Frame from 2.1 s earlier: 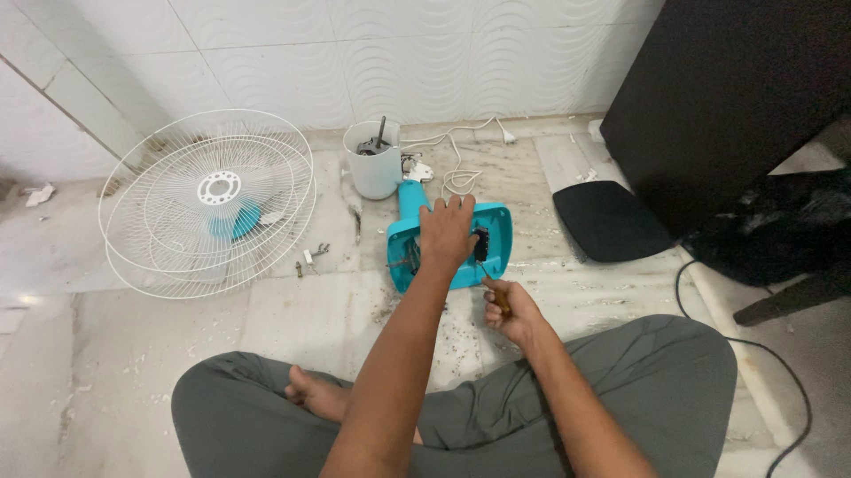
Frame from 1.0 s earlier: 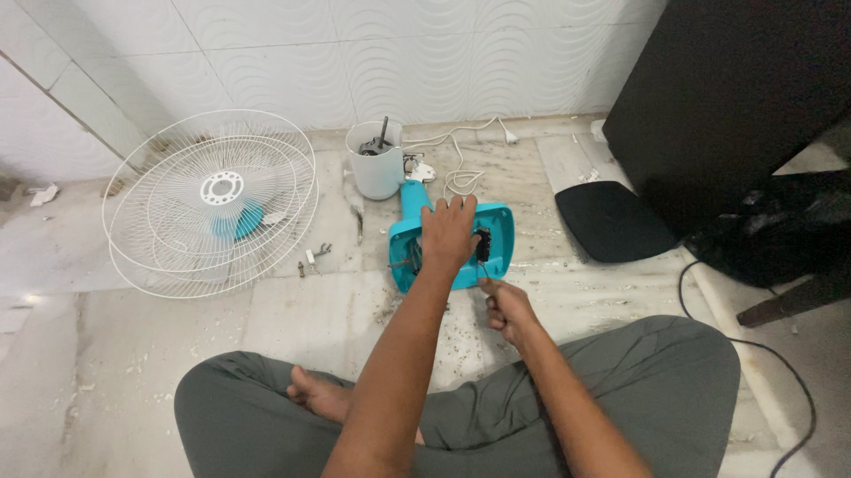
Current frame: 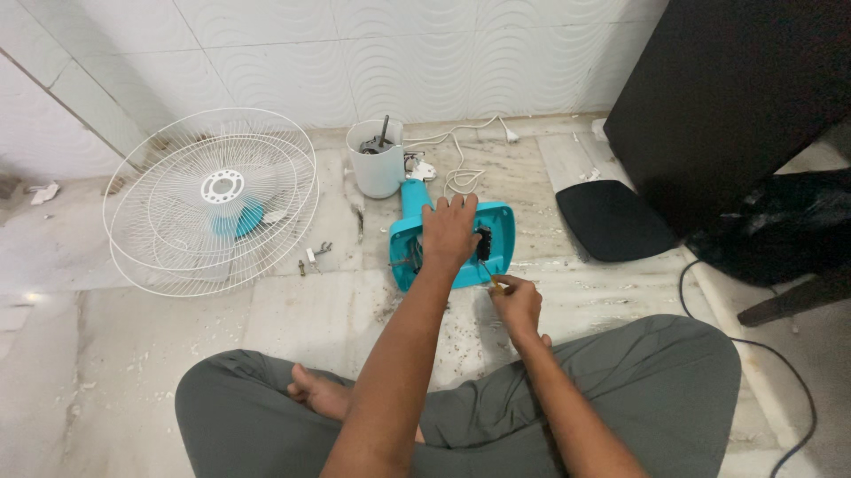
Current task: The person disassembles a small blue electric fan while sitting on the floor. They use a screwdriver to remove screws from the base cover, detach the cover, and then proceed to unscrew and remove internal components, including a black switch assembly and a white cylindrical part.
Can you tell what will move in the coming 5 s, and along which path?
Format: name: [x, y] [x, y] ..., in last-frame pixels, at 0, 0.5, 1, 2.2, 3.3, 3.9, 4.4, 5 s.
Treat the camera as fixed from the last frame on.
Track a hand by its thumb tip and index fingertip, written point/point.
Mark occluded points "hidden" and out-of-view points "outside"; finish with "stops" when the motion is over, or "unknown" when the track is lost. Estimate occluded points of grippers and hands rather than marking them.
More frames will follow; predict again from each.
yellow-handled screwdriver: [496, 283] [496, 293] [498, 281] [493, 289] [512, 276] [504, 264] stops
right hand: [492, 292]/[496, 280] [496, 286]/[487, 287] [500, 291]/[500, 281] [498, 279]/[486, 288] [487, 278]/[491, 282] [481, 264]/[488, 273] [482, 270]/[489, 268] [479, 274]/[487, 272]

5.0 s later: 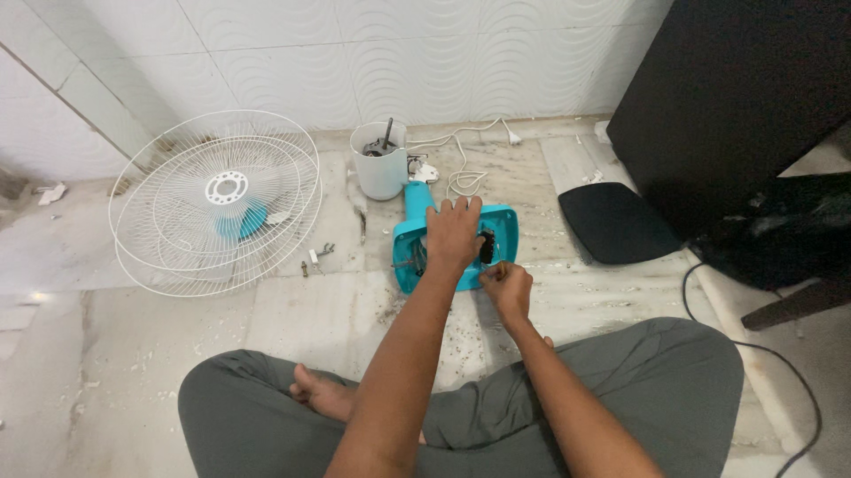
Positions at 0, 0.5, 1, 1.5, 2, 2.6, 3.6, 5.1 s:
yellow-handled screwdriver: [504, 271] [591, 254] [598, 269] [593, 270] [575, 254] [507, 253] [581, 257] [558, 263]
black switch assembly: [487, 246] [487, 246] [487, 246] [487, 246] [487, 246] [488, 248] [554, 259] [549, 190]
right hand: [483, 277]/[490, 274] [559, 253]/[565, 253] [571, 269]/[582, 272] [565, 273]/[572, 273] [544, 253]/[547, 251] [478, 258]/[500, 249] [545, 267]/[562, 269] [538, 269]/[553, 267]

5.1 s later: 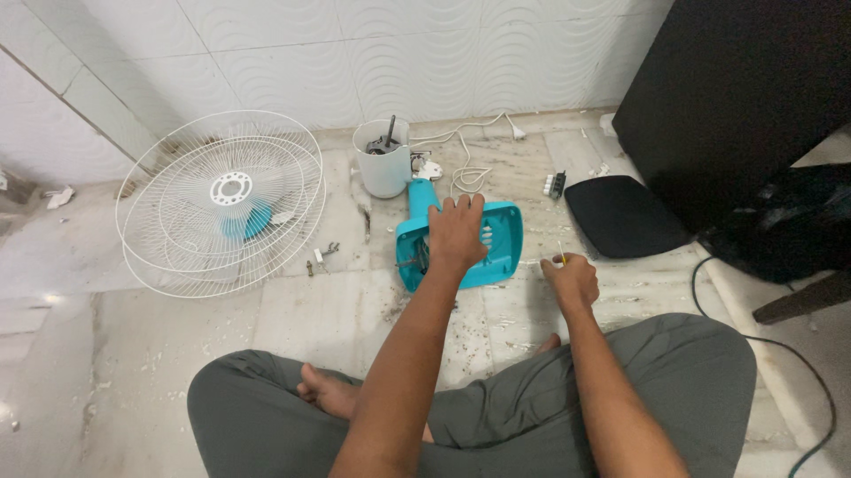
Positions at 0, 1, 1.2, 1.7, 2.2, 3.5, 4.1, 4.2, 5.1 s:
blue plastic fan base: [463, 246] [465, 243] [479, 236] [474, 242] [461, 249] stops
yellow-handled screwdriver: [562, 258] [502, 299] [472, 312] [468, 280] [469, 274] [474, 273] [475, 274] [475, 283] [476, 269]
left hand: [477, 246]/[476, 206] [420, 273]/[400, 238] [437, 272]/[423, 244] [424, 276]/[414, 249] [418, 265]/[396, 231] [411, 259]/[411, 229] [411, 263]/[410, 230] [412, 262]/[409, 230] [409, 269]/[409, 233]
right hand: [543, 264]/[557, 262] [501, 285]/[501, 287] [472, 292]/[471, 292] [476, 280]/[464, 284] [478, 274]/[465, 277] [483, 274]/[467, 278] [480, 275]/[466, 277] [478, 276]/[464, 275] [474, 277]/[474, 264]

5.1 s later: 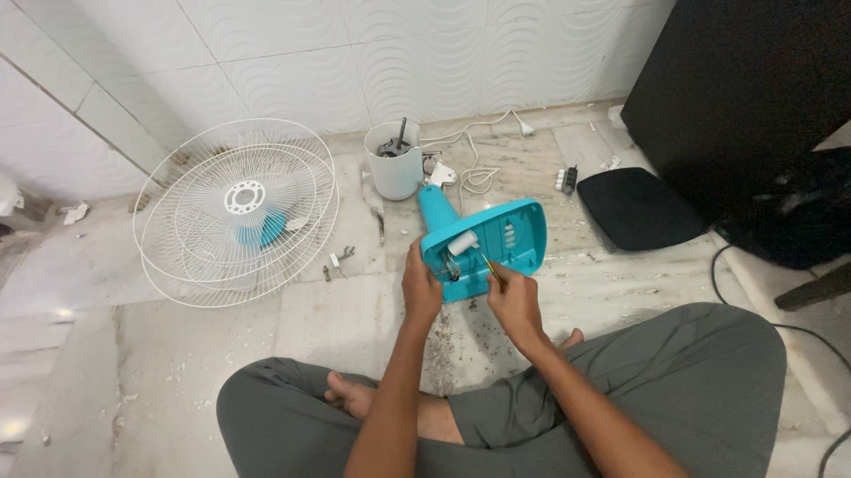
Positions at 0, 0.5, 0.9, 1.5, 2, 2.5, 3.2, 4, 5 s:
right hand: [490, 277]/[489, 264] [491, 274]/[480, 269] [492, 280]/[491, 263] [488, 279]/[481, 271] [488, 278]/[487, 267] [490, 274]/[484, 263] [497, 273]/[486, 272] [496, 270]/[483, 269] [506, 265]/[486, 271]

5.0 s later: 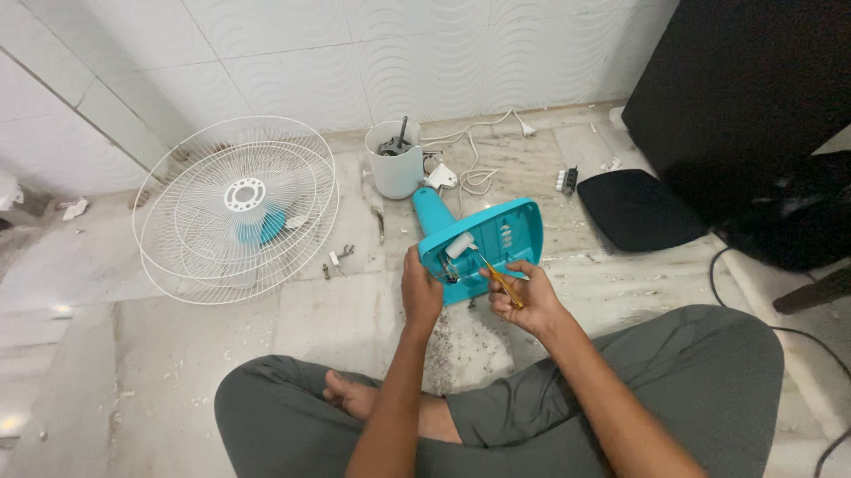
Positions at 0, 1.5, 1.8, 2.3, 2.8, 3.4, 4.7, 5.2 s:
left hand: [429, 274]/[425, 245] [427, 274]/[423, 244] [427, 274]/[423, 246] [444, 265]/[429, 247] [462, 263]/[432, 256] stops
right hand: [506, 266]/[486, 272] [495, 276]/[492, 268] [495, 277]/[489, 260] [504, 267]/[490, 271] [502, 272]/[489, 276] [501, 279]/[492, 262] [498, 281]/[504, 269] [480, 259]/[487, 250]

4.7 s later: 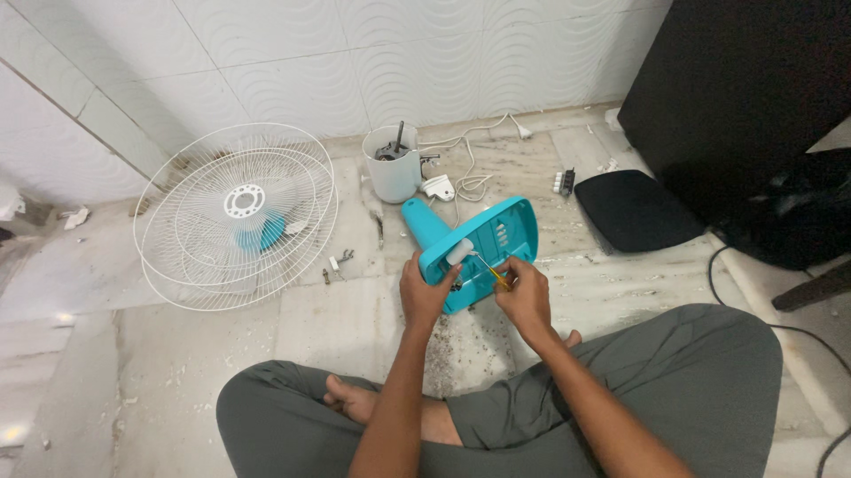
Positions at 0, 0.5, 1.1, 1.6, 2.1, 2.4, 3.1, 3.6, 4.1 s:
yellow-handled screwdriver: [497, 275] [497, 268] [495, 272] [495, 278] [498, 278] [513, 273] [621, 273] [618, 271] [609, 263]
white cylindrical capacitor: [459, 251] [464, 255] [465, 255] [463, 262] [469, 267] [464, 269] [452, 273] [449, 265] [445, 264]
left hand: [461, 267]/[433, 261] [465, 270]/[435, 262] [466, 269]/[437, 265] [468, 269]/[438, 264] [462, 270]/[445, 261] [473, 279]/[469, 278] [469, 276]/[465, 273] [466, 273]/[463, 272] [455, 271]/[450, 272]
right hand: [496, 283]/[502, 271] [478, 262]/[485, 253] [484, 266]/[485, 260] [479, 272]/[484, 269] [480, 280]/[487, 276] [491, 269]/[495, 267] [589, 266]/[595, 264] stops

